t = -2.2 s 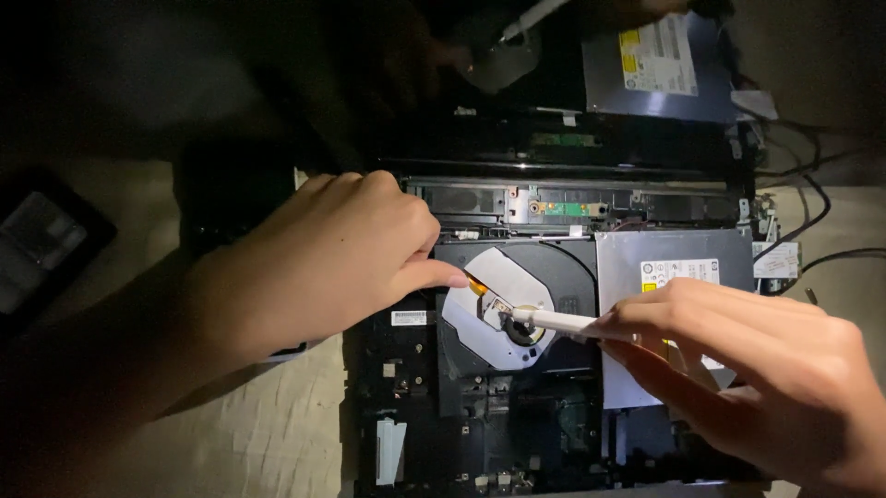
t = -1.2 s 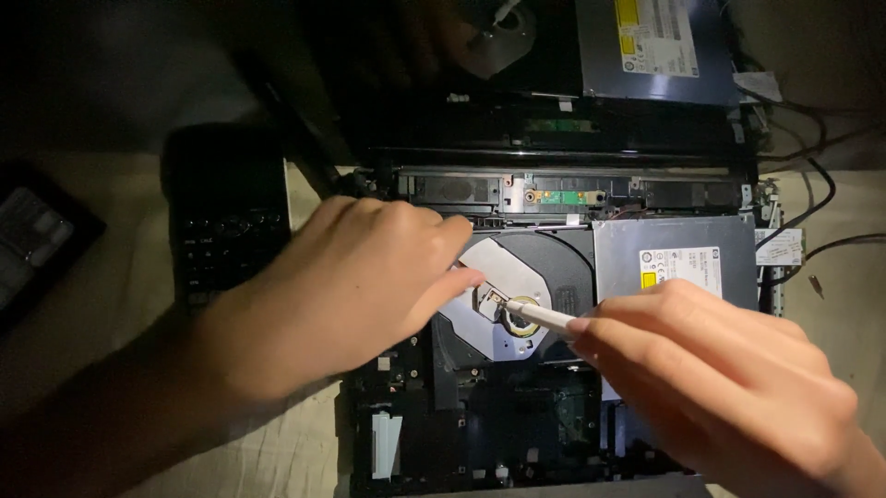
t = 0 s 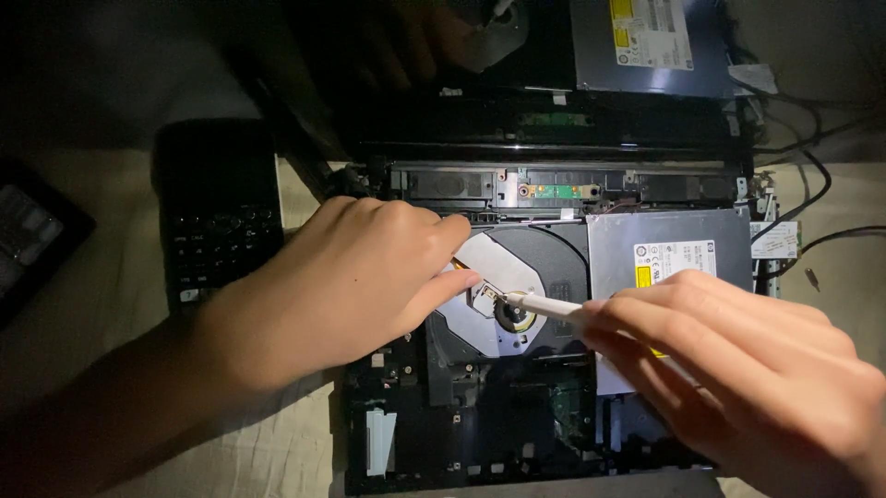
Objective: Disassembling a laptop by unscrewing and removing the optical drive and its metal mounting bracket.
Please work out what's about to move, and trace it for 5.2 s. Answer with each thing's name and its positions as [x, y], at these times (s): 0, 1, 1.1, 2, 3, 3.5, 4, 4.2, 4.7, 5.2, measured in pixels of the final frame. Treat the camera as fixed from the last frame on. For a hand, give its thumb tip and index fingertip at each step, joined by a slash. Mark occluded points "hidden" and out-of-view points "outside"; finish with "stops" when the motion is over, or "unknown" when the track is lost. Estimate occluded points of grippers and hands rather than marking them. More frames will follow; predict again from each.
right hand: [593, 333]/[600, 318] [574, 338]/[590, 322] [568, 339]/[589, 321] [583, 342]/[586, 325] [587, 339]/[588, 326] [592, 339]/[592, 326] [594, 342]/[589, 326] [592, 341]/[591, 323] [588, 339]/[591, 327] [597, 339]/[601, 327]

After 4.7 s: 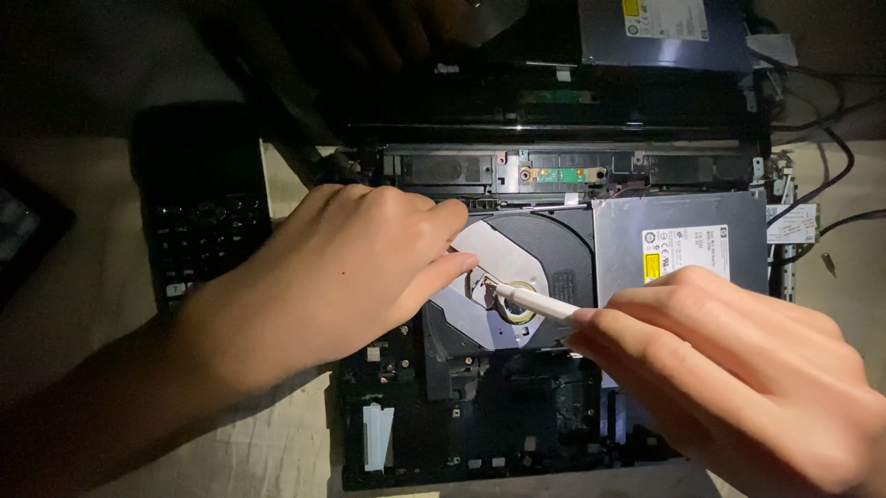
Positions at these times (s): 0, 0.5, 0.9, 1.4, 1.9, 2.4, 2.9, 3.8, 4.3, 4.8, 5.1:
white precision screwdriver: [554, 307] [563, 309] [563, 309] [573, 308] [559, 313] [557, 314] [559, 314] [559, 314] [562, 314] [561, 318] [553, 313]
right hand: [593, 337]/[596, 324] [603, 338]/[607, 324] [603, 343]/[603, 323] [615, 348]/[606, 319] [596, 349]/[598, 330] [591, 351]/[594, 328] [590, 347]/[601, 337] [590, 346]/[595, 328] [596, 345]/[600, 331] [593, 354]/[597, 335] [590, 344]/[590, 325]

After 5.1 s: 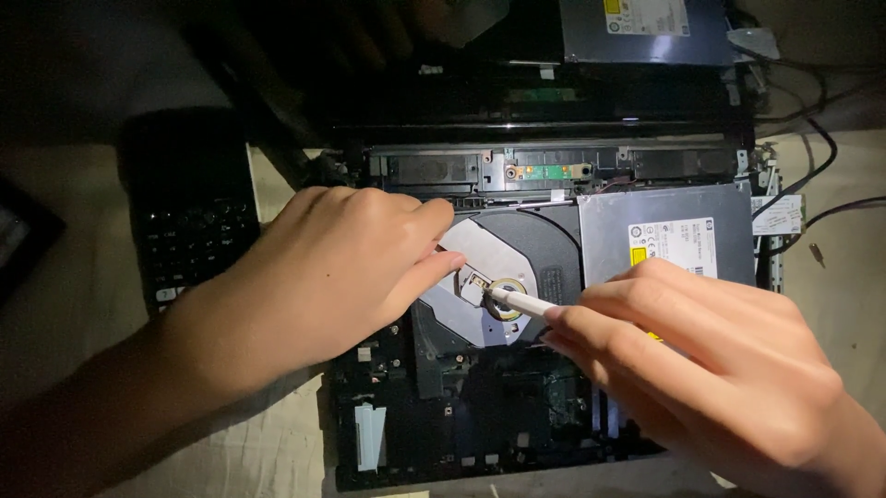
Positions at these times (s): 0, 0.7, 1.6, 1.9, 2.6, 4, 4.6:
white precision screwdriver: [534, 306] [532, 305] [531, 306] [534, 302] [533, 306] [559, 352] [535, 353]
right hand: [570, 335]/[570, 317] [572, 336]/[573, 316] [579, 339]/[572, 316] [587, 338]/[570, 315] [578, 340]/[563, 314] [532, 386]/[604, 357] [529, 356]/[527, 329]

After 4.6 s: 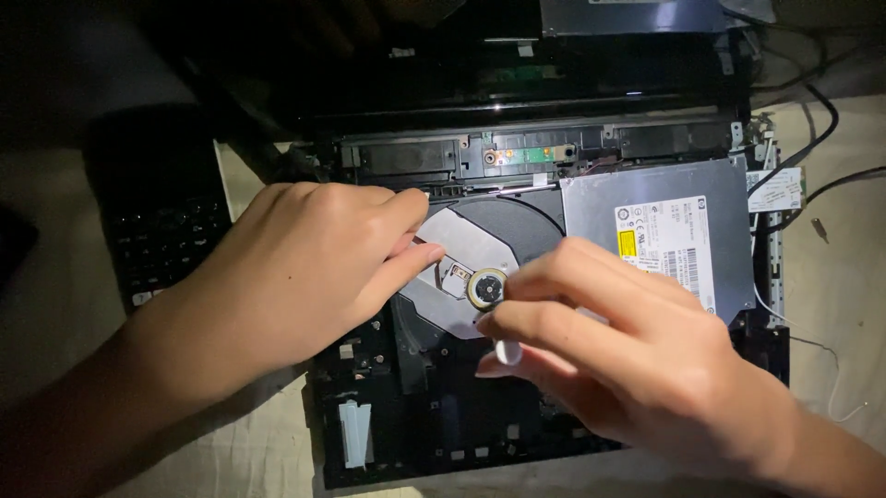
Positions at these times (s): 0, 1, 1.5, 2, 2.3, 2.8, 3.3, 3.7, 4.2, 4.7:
white precision screwdriver: [508, 346] hidden hidden hidden hidden hidden outside outside outside outside
silver optical drive with sliding tray: [580, 259] [580, 259] [580, 259] [599, 274] [627, 275] [652, 222] [645, 162] [634, 134] [625, 113] [641, 123]
left hand: [433, 255]/[383, 252] [440, 268]/[402, 251] [410, 436]/[480, 240] [432, 418]/[458, 265] [379, 372]/[456, 257] [403, 240]/[450, 223] [426, 225]/[432, 185] [410, 203]/[375, 170] [402, 157]/[360, 163] [377, 134]/[336, 160]
right hand: [502, 350]/[500, 321] [729, 300]/[703, 265] [721, 350]/[627, 199] [668, 330]/[662, 263] [730, 341]/[705, 254] [805, 260]/[883, 153] outside outside [824, 97]/outside [832, 116]/[876, 45]

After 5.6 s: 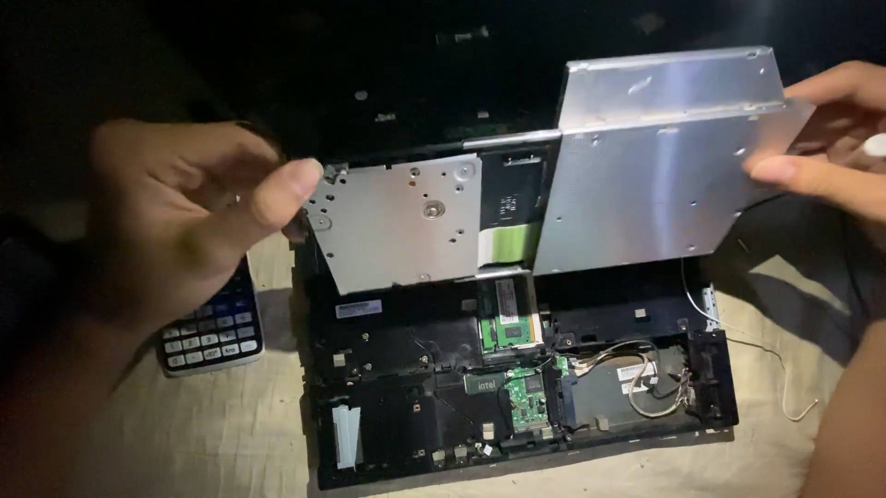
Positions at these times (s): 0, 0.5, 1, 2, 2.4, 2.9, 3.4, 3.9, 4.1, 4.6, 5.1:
white precision screwdriver: [876, 147] [860, 136] [841, 124] [704, 205] [697, 191] [624, 228] [631, 217] [674, 190] [681, 168] [653, 181] [695, 195]
silver optical drive with sliding tray: [561, 194] [568, 214] [627, 294] [592, 377] [583, 346] [528, 331] [501, 316] [513, 282] [508, 241] [505, 217] [525, 206]
left hand: [311, 167]/[291, 221] [281, 134]/[295, 210] [346, 443]/outside outside outside [438, 418]/[496, 402] [360, 263]/[351, 275] [380, 282]/[353, 302] [367, 234]/[356, 263] [363, 223]/[376, 194] [394, 283]/[384, 254]
right hand: [756, 171]/[762, 109] [779, 134]/[766, 45] [756, 121]/[731, 103] [627, 206]/[612, 209] [629, 194]/[619, 197] [577, 240]/[587, 217] [578, 225]/[614, 204] [616, 187]/[658, 177] [628, 158]/[659, 133] [608, 181]/[607, 178] [634, 178]/[637, 190]

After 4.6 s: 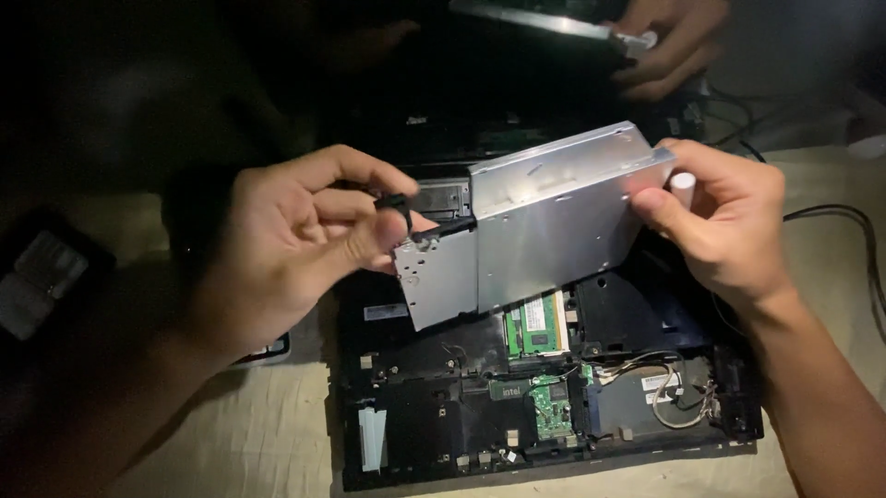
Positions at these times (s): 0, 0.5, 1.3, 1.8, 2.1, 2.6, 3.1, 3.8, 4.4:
white precision screwdriver: [681, 191] [727, 207] [699, 243] [691, 250] [688, 250] [680, 250] [655, 247] [687, 231] [695, 215]
silver optical drive with sliding tray: [534, 224] [557, 213] [547, 231] [541, 235] [540, 235] [533, 233] [515, 222] [529, 252] [512, 253]
left hand: [402, 228]/[410, 197] [427, 287]/[419, 258] [435, 270]/[429, 247] [435, 274]/[425, 254] [432, 267]/[426, 256] [438, 266]/[424, 256] [407, 226]/[411, 227] [391, 246]/[404, 264] [375, 291]/[390, 251]
right hand: [635, 190]/[634, 187] [665, 188]/[666, 200] [638, 226]/[636, 216] [629, 234]/[631, 213] [627, 234]/[627, 218] [619, 236]/[620, 212] [605, 226]/[606, 241] [644, 224]/[638, 255] [652, 212]/[653, 243]

